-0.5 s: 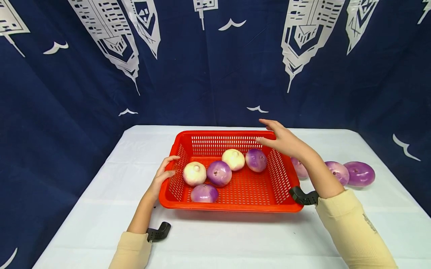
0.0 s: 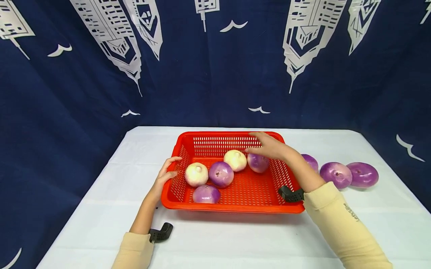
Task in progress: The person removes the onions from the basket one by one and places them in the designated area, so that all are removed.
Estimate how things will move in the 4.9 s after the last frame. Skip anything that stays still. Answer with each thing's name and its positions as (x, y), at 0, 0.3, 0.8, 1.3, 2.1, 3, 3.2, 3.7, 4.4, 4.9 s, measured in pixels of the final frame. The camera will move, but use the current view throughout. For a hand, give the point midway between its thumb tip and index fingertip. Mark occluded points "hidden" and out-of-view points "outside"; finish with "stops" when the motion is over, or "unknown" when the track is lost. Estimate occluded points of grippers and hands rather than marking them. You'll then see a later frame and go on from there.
purple onion: (258, 161) (258, 161) (258, 160) (257, 160) (254, 147) (279, 128) (287, 129) (307, 137) (319, 165) (319, 182)
right hand: (252, 142) (256, 148) (257, 155) (257, 157) (256, 142) (282, 125) (291, 125) (311, 133) (325, 160) (322, 176)

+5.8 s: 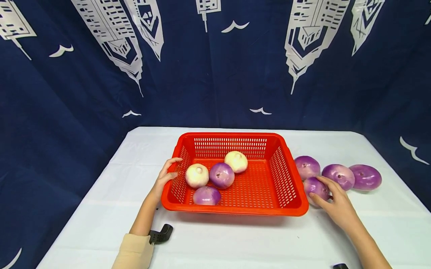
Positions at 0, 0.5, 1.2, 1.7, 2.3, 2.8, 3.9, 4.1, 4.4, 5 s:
right hand: (318, 185) (318, 185) (330, 178) (328, 176) (295, 174) (260, 173) (210, 185) (209, 186) (207, 189) (202, 192)

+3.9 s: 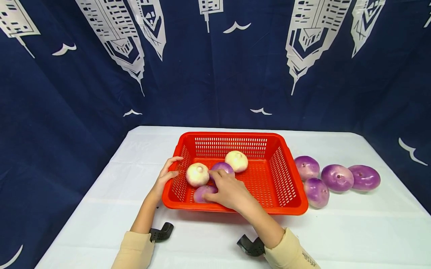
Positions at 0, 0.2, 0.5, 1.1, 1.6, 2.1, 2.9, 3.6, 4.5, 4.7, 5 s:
purple onion: (206, 195) (206, 195) (205, 195) (203, 192) (205, 182) (211, 175) (222, 170) (242, 168) (277, 169) (285, 172) (297, 175)
right hand: (211, 184) (210, 184) (208, 188) (203, 191) (204, 184) (209, 179) (221, 175) (242, 173) (279, 176) (287, 177) (298, 180)

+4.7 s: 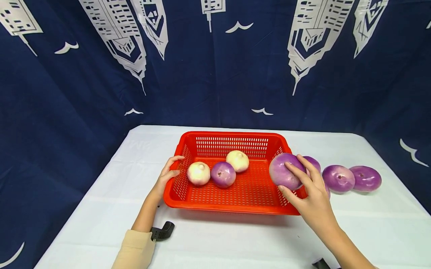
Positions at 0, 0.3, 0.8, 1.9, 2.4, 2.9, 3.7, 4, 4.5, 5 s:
purple onion: (287, 172) (298, 175) (320, 182) (351, 205) stops
right hand: (289, 177) (299, 180) (321, 184) (354, 199) (348, 198) (351, 195) (323, 182) (303, 175) (271, 167) (247, 162)

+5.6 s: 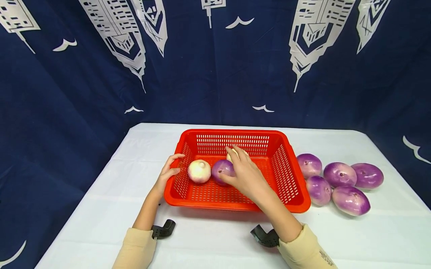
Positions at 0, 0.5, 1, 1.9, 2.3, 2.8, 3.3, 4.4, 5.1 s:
purple onion: (224, 173) (224, 173) (224, 173) (223, 172) (224, 176) (226, 177) (227, 169) (268, 158) (301, 167)
right hand: (228, 160) (221, 159) (224, 163) (224, 174) (227, 176) (225, 176) (226, 168) (274, 159) (309, 170)

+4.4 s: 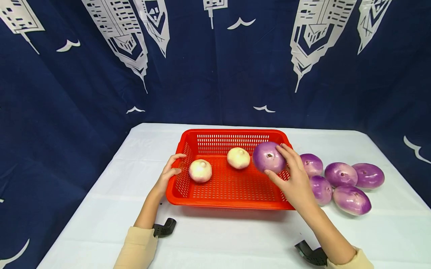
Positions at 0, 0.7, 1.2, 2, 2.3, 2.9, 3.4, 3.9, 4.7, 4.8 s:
purple onion: (269, 158) (302, 167) (338, 176) (385, 190) (390, 194) (379, 200) stops
right hand: (276, 159) (310, 169) (348, 177) (397, 189) (401, 193) (393, 197) (393, 196) (396, 194) (360, 177) (349, 172)

